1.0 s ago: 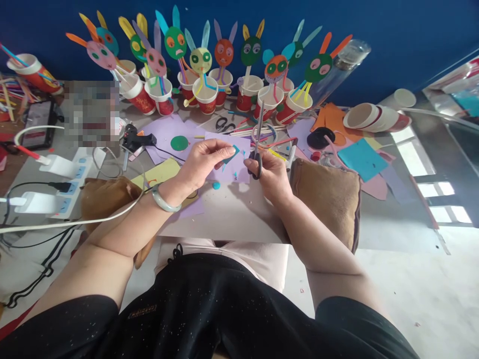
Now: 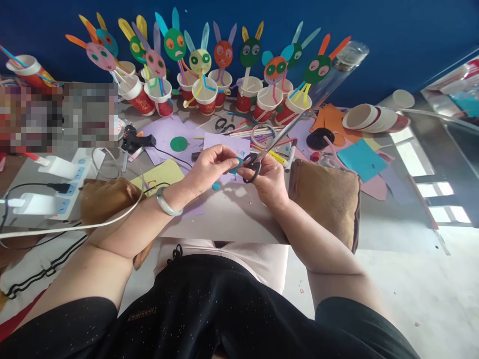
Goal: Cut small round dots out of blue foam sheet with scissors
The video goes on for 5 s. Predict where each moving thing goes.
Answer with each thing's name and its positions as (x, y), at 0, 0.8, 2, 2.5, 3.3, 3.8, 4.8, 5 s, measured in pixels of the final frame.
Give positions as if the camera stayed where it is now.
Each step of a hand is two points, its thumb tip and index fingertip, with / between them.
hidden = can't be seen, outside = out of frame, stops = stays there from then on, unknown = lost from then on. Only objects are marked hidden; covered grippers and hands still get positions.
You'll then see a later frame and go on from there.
black-handled scissors: (264, 153) (252, 161) (235, 177) (236, 177) (235, 176) (237, 175) (244, 171) (244, 169)
small blue foam piece: (237, 166) (218, 133) (213, 127) (212, 127) (213, 127) (217, 131) (230, 142) (230, 140)
left hand: (247, 162)/(235, 160) (221, 128)/(214, 140) (212, 114)/(210, 136) (212, 120)/(209, 135) (213, 118)/(209, 135) (220, 127)/(213, 139) (239, 139)/(225, 150) (240, 137)/(224, 150)
right hand: (234, 170)/(246, 165) (251, 178)/(242, 180) (236, 195)/(231, 193) (238, 195)/(232, 192) (237, 197)/(232, 194) (237, 194)/(232, 192) (252, 183)/(240, 190) (251, 181)/(241, 191)

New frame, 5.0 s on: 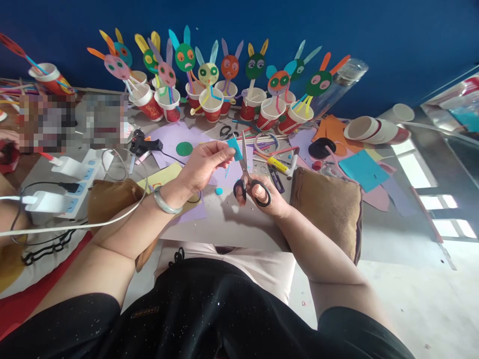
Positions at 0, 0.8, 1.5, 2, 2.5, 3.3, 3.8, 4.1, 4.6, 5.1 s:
black-handled scissors: (247, 176) (248, 174) (276, 163) (284, 161) (278, 162) (265, 160) (245, 171) stops
small blue foam piece: (234, 148) (233, 148) (244, 165) (248, 172) (246, 177) (241, 160) (239, 156) stops
left hand: (244, 145)/(229, 156) (242, 144)/(227, 154) (253, 169)/(237, 172) (257, 180)/(242, 178) (253, 183)/(240, 183) (246, 162)/(235, 166) (246, 159)/(236, 163) stops
right hand: (254, 187)/(244, 196) (250, 185)/(247, 199) (240, 172)/(254, 170) (250, 166)/(267, 167) (243, 172)/(260, 169) (250, 172)/(252, 173) (237, 188)/(239, 184) (233, 187)/(241, 186) stops

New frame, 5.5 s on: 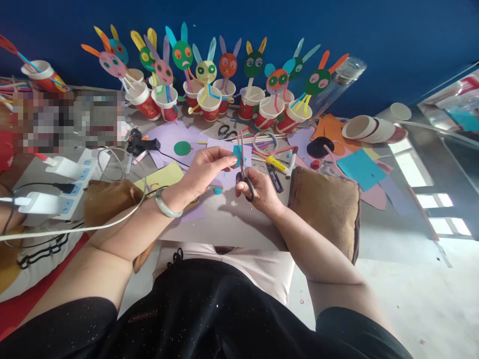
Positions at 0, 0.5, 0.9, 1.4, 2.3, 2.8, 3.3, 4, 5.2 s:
black-handled scissors: (243, 170) (244, 169) (244, 170) (245, 169) (286, 171) (285, 170) (269, 161) (248, 172) (243, 171)
small blue foam piece: (237, 155) (237, 153) (236, 154) (235, 154) (252, 195) (249, 204) (243, 181) (240, 159) (238, 156)
left hand: (241, 157)/(234, 161) (241, 157)/(233, 161) (238, 157)/(232, 161) (237, 158)/(230, 161) (259, 198)/(246, 202) (257, 205)/(248, 208) (252, 187)/(238, 183) (246, 163)/(236, 168) (241, 160)/(233, 166)
right hand: (233, 182)/(241, 187) (233, 182)/(244, 187) (233, 182)/(247, 185) (236, 185)/(251, 185) (254, 196)/(259, 176) (253, 199)/(258, 180) (241, 178)/(253, 171) (240, 188)/(241, 179) (232, 186)/(242, 184)

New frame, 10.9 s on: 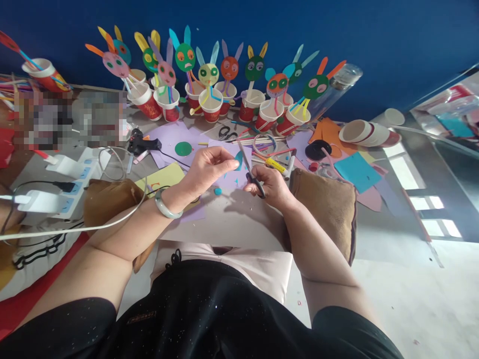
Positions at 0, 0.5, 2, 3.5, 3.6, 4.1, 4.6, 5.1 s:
black-handled scissors: (249, 171) (272, 160) (272, 161) (257, 166) (249, 170) (238, 176) stops
small blue foam piece: (239, 160) (242, 165) (241, 174) (237, 160) (235, 157) stops
left hand: (242, 162)/(232, 167) (250, 167)/(236, 171) (256, 180)/(240, 180) (238, 162)/(233, 167) (237, 159)/(231, 164) (233, 154)/(228, 161) stops
right hand: (243, 188)/(254, 185) (244, 168)/(251, 171) (241, 170)/(253, 171) (241, 175)/(244, 177) (238, 182)/(239, 181) (228, 190)/(234, 188) stops

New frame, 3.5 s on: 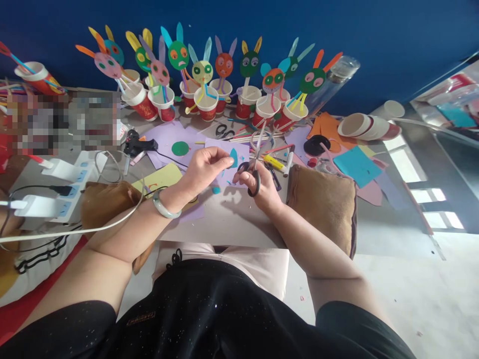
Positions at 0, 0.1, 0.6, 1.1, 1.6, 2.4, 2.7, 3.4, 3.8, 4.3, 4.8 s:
black-handled scissors: (254, 164) (246, 167) (235, 174) (235, 173) (235, 173) (235, 170) (235, 171) (253, 163) (278, 156) (277, 167) (269, 158)
small blue foam piece: (234, 158) (232, 154) (229, 151) (230, 150) (230, 151) (228, 149) (228, 151) (229, 153) (242, 171) (249, 191) (239, 180)
left hand: (235, 160)/(230, 165) (233, 156)/(228, 162) (230, 152)/(225, 159) (230, 152)/(224, 160) (230, 153)/(224, 160) (230, 152)/(224, 159) (229, 151)/(224, 159) (231, 152)/(225, 159) (250, 173)/(239, 175) (254, 195)/(245, 192) (245, 175)/(235, 176)
right hand: (238, 173)/(242, 175) (235, 180)/(237, 179) (225, 188)/(232, 187) (225, 186)/(235, 187) (225, 185)/(234, 187) (225, 183)/(236, 188) (224, 182)/(236, 189) (232, 171)/(241, 177) (247, 169)/(252, 163) (249, 187)/(253, 171) (238, 176)/(249, 169)

